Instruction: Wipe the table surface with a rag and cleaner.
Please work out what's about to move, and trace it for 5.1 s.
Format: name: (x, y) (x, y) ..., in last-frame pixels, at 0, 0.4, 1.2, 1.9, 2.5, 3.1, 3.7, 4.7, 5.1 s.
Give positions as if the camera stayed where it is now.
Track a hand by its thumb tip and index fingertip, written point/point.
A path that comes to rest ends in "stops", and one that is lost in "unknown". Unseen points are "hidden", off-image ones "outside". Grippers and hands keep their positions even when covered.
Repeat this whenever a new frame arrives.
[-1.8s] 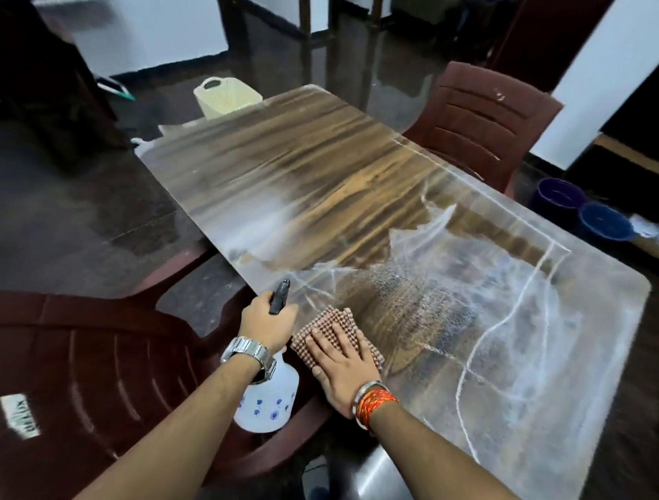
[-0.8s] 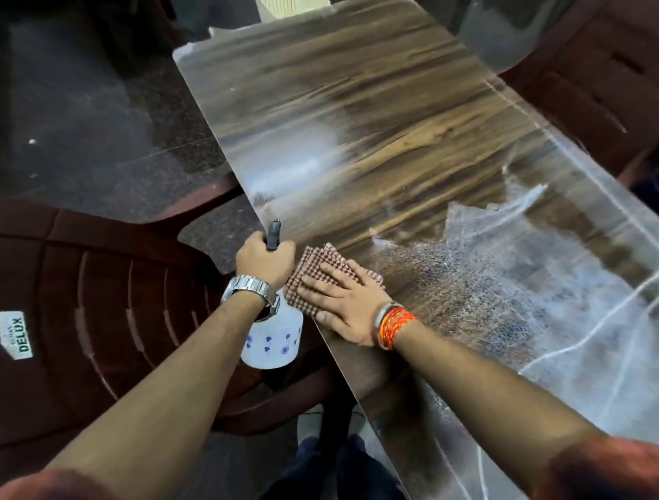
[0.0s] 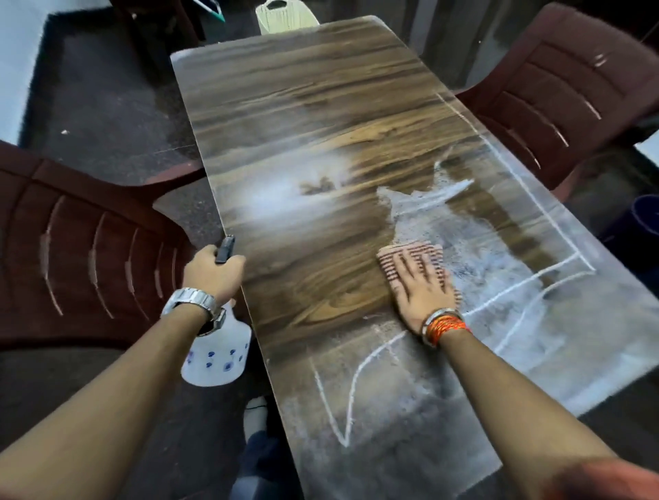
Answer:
white spray bottle with blue flowers: (217, 343) (249, 443) outside (521, 461) (437, 421) (427, 335) (431, 279) (474, 319) (465, 421)
red and white checkered rag: (414, 268) (324, 395) outside (510, 394) (451, 349) (400, 244) (504, 163) (537, 207) (551, 301)
left hand: (239, 259)/(233, 266) (261, 338)/(254, 347) outside (523, 341)/(526, 362) (433, 312)/(427, 323) (416, 242)/(408, 256) (419, 206)/(410, 218) (459, 231)/(450, 245) (452, 315)/(438, 325)
right hand: (396, 281)/(396, 255) (310, 450)/(290, 412) outside (484, 425)/(474, 375) (440, 391)/(426, 356) (389, 279)/(370, 259) (486, 166)/(486, 152) (516, 215)/(514, 194) (546, 332)/(526, 300)

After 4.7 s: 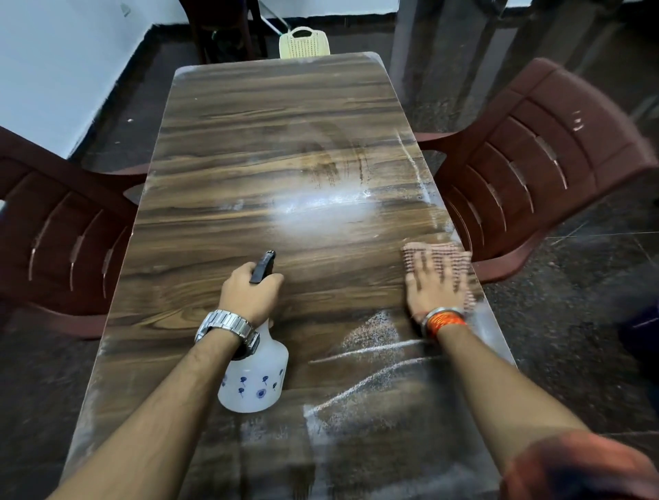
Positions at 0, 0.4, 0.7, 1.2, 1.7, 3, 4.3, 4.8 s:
white spray bottle with blue flowers: (254, 368) (175, 468) outside outside outside outside (313, 414) (436, 405)
red and white checkered rag: (438, 270) (393, 375) (328, 418) (355, 415) (136, 455) (217, 453) (419, 357) (470, 335)
left hand: (277, 275)/(266, 287) (208, 356)/(203, 363) (141, 425)/(143, 427) (57, 462)/(56, 468) (12, 468)/(7, 483) (21, 471)/(26, 469) (363, 326)/(357, 333) (455, 302)/(444, 317)
right hand: (411, 274)/(420, 251) (375, 408)/(373, 367) (294, 442)/(309, 394) (321, 425)/(339, 386) outside/(109, 456) (184, 484)/(203, 436) (393, 367)/(401, 332) (449, 362)/(446, 328)

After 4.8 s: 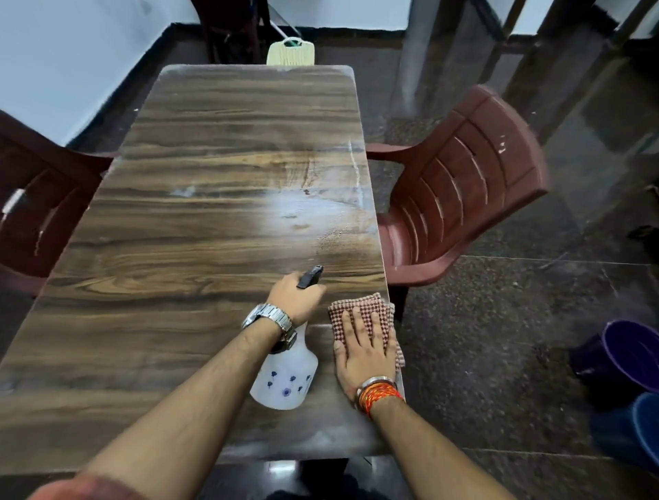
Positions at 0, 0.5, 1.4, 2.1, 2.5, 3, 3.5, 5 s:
white spray bottle with blue flowers: (285, 370) (205, 477) outside outside (315, 455) (315, 392) (319, 382) (384, 315)
red and white checkered rag: (364, 326) (292, 339) (211, 416) (352, 409) (332, 371) (336, 228) (292, 334) (340, 287)
left hand: (323, 287)/(312, 298) (223, 360)/(215, 368) (167, 478)/(162, 478) (264, 427)/(258, 440) (292, 351)/(294, 361) (275, 315)/(279, 323) (259, 329)/(262, 334) (332, 270)/(330, 279)
right hand: (339, 347)/(347, 318) (270, 375)/(267, 340) (202, 470)/(174, 436) (338, 462)/(332, 421) (341, 410)/(316, 392) (331, 245)/(318, 231) (324, 350)/(302, 357) (365, 303)/(341, 307)

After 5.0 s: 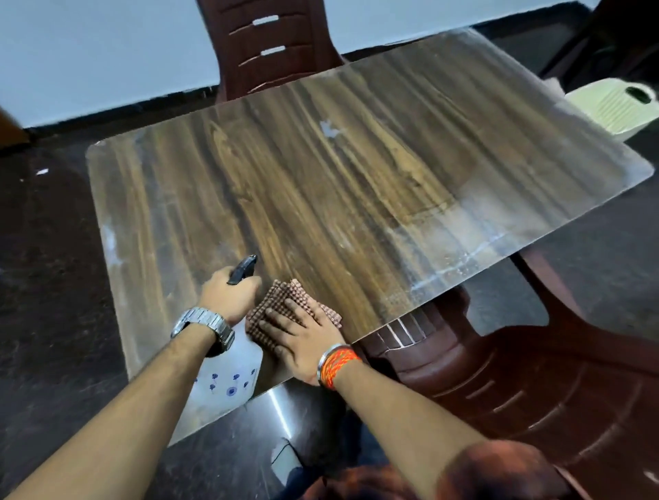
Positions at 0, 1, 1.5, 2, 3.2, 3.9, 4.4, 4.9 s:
white spray bottle with blue flowers: (230, 368) (331, 301) (330, 299) (317, 254) (264, 229) (317, 298) (492, 348) (641, 337)
red and white checkered rag: (289, 313) (404, 272) (516, 218) (391, 223) (356, 181) (435, 251) (563, 248) outside
left hand: (255, 289)/(251, 292) (385, 229)/(370, 238) (379, 226)/(365, 234) (345, 183)/(342, 192) (285, 158)/(285, 158) (349, 216)/(347, 220) (570, 269)/(560, 281) outside
right hand: (281, 347)/(270, 324) (406, 293)/(396, 270) (497, 216)/(505, 198) (374, 231)/(373, 211) (338, 190)/(337, 171) (435, 264)/(428, 249) (617, 273)/(599, 259) outside

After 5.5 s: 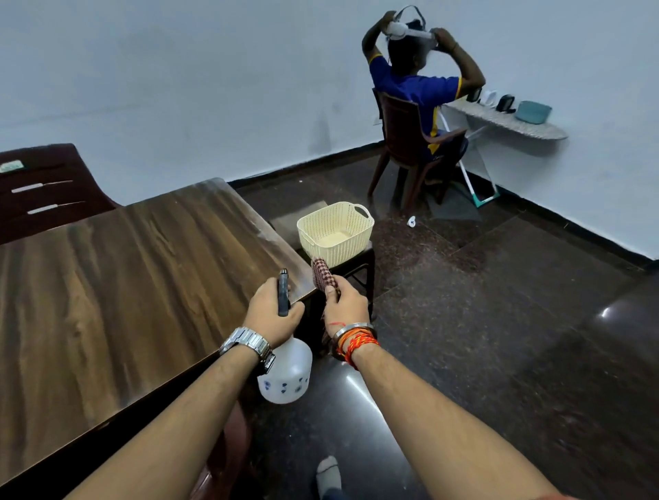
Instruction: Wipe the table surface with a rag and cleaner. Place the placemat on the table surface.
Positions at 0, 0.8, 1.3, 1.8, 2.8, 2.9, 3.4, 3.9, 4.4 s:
white spray bottle with blue flowers: (285, 366) (341, 240) (333, 228) (327, 236) (322, 240) stops
red and white checkered rag: (324, 277) (361, 202) (343, 207) (336, 229) (343, 244) stops
brown woven placemat: (295, 222) (295, 222) (295, 222) (295, 222) (295, 222) (295, 222) (303, 218) (305, 181) (319, 138)
left hand: (298, 301)/(286, 297) (354, 217)/(334, 200) (341, 208)/(325, 197) (335, 220)/(318, 213) (300, 217)/(284, 211) (299, 220)/(283, 209) (292, 220)/(286, 216) (295, 187)/(294, 186) (299, 132)/(297, 132)
right hand: (331, 286)/(327, 277) (375, 194)/(371, 194) (353, 193)/(349, 195) (347, 209)/(342, 211) (308, 208)/(305, 205) (308, 210)/(302, 204) (309, 212)/(300, 209) (313, 181)/(306, 179) (324, 132)/(323, 130)

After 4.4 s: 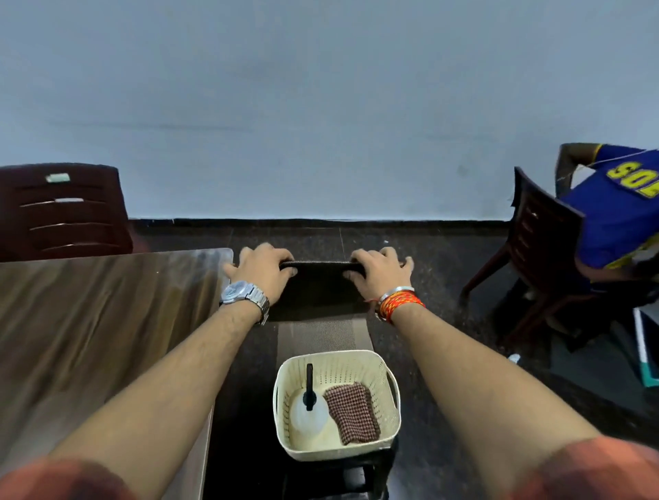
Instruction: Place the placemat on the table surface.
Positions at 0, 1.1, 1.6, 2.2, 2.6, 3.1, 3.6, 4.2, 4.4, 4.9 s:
brown woven placemat: (317, 291) outside outside outside outside outside outside outside outside outside
left hand: (295, 264)/(296, 260) outside outside outside outside outside outside outside outside (13, 385)/outside
right hand: (347, 269)/(352, 262) outside/(6, 491) outside outside outside outside outside outside outside (37, 358)/(37, 324)

